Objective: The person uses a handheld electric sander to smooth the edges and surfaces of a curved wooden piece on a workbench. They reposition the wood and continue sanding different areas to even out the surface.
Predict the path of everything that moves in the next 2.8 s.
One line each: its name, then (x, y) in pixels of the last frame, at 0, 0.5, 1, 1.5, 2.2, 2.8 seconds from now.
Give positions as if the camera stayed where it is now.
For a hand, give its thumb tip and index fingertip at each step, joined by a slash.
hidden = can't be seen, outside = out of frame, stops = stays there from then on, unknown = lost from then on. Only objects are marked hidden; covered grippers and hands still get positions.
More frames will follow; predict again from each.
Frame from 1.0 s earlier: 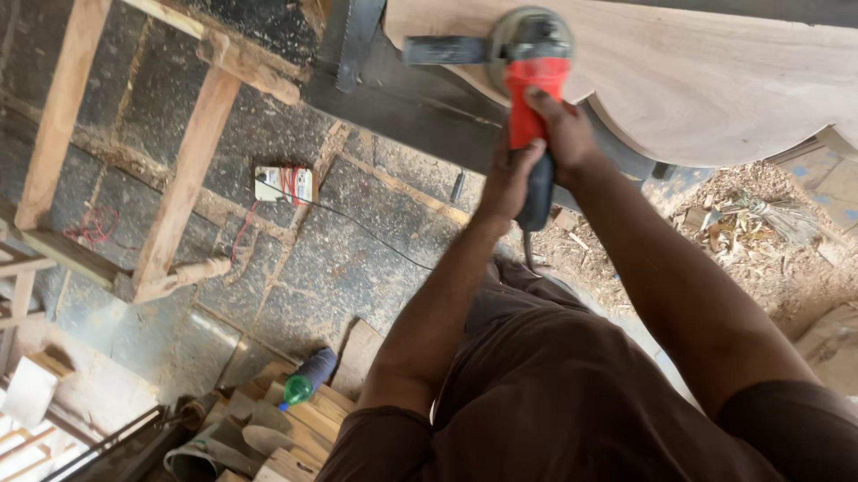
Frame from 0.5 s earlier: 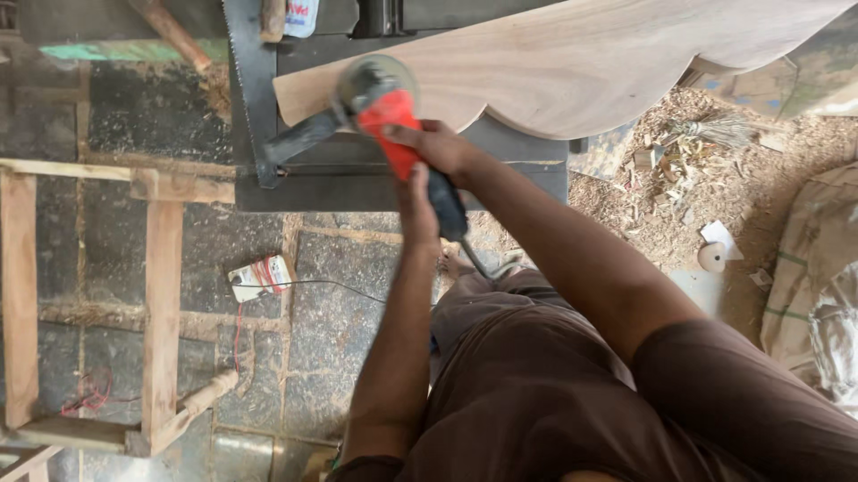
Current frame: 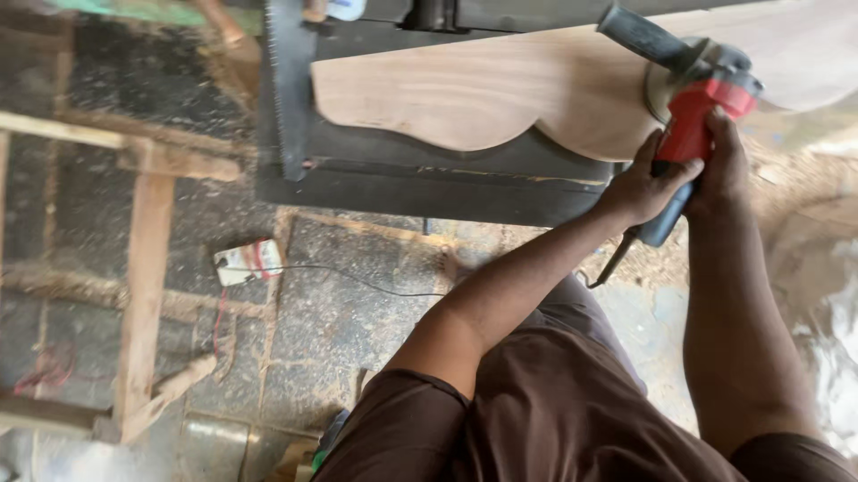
red and black electric sander: (692, 123) (568, 135) (712, 108) (850, 104) (566, 134) (418, 165)
left hand: (700, 163)/(665, 126) (593, 177)/(569, 159) (711, 144)/(689, 118) (771, 196)/(785, 122) (576, 225)/(536, 151) (451, 256)/(411, 208)
right hand: (720, 110)/(693, 102) (576, 135)/(558, 137) (733, 94)/(691, 103) outside/(854, 74) (574, 121)/(557, 127) (420, 174)/(426, 177)

